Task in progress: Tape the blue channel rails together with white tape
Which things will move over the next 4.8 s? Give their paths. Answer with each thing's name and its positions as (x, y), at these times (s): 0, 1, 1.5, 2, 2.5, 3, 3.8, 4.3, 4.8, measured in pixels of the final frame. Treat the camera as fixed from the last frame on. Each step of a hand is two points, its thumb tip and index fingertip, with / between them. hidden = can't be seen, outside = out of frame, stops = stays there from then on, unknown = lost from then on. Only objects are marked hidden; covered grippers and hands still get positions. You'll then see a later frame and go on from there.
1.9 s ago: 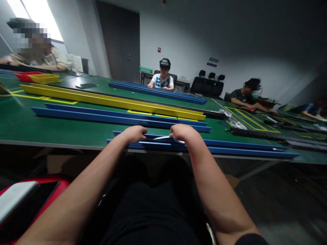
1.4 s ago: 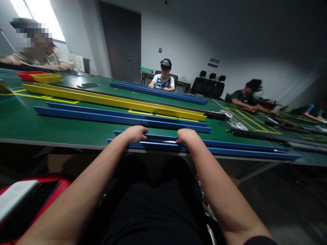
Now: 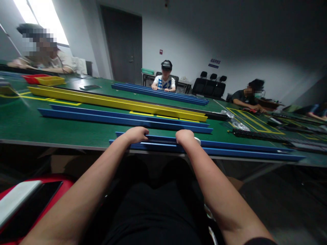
blue channel rail: (220, 150) (219, 149) (219, 150) (219, 149) (218, 149) (219, 150) (219, 150) (216, 149) (211, 148)
left hand: (148, 139)/(147, 137) (148, 139)/(147, 137) (148, 139)/(148, 137) (148, 140)/(147, 137) (148, 140)/(147, 137) (147, 139)/(147, 137) (152, 141)/(152, 138) (171, 142)/(170, 140) (166, 141)/(165, 140)

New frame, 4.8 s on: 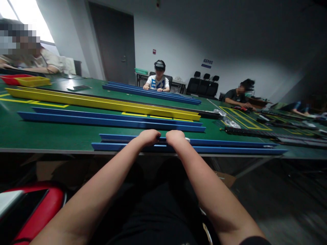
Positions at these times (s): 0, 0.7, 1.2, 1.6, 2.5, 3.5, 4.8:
blue channel rail: (203, 146) (176, 146) (176, 147) (175, 147) stops
white tape roll: (186, 140) (180, 141) (173, 141) (174, 142) (190, 140) (189, 140) hidden
left hand: (159, 141)/(158, 141) (140, 141)/(139, 140) stops

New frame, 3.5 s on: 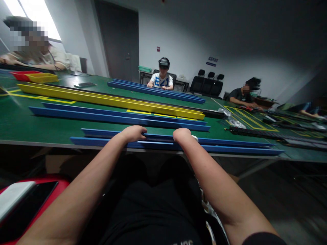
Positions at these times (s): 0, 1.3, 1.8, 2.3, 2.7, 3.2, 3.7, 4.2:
blue channel rail: (178, 146) (177, 146) (177, 146) (176, 146) (174, 145) (174, 145) (170, 145) (156, 145)
left hand: (145, 138)/(144, 137) (146, 139)/(146, 136) (154, 140)/(154, 137) (168, 141)/(166, 138) (166, 140)/(165, 138) (167, 140)/(165, 138) (164, 140)/(161, 138) (151, 139)/(149, 138)

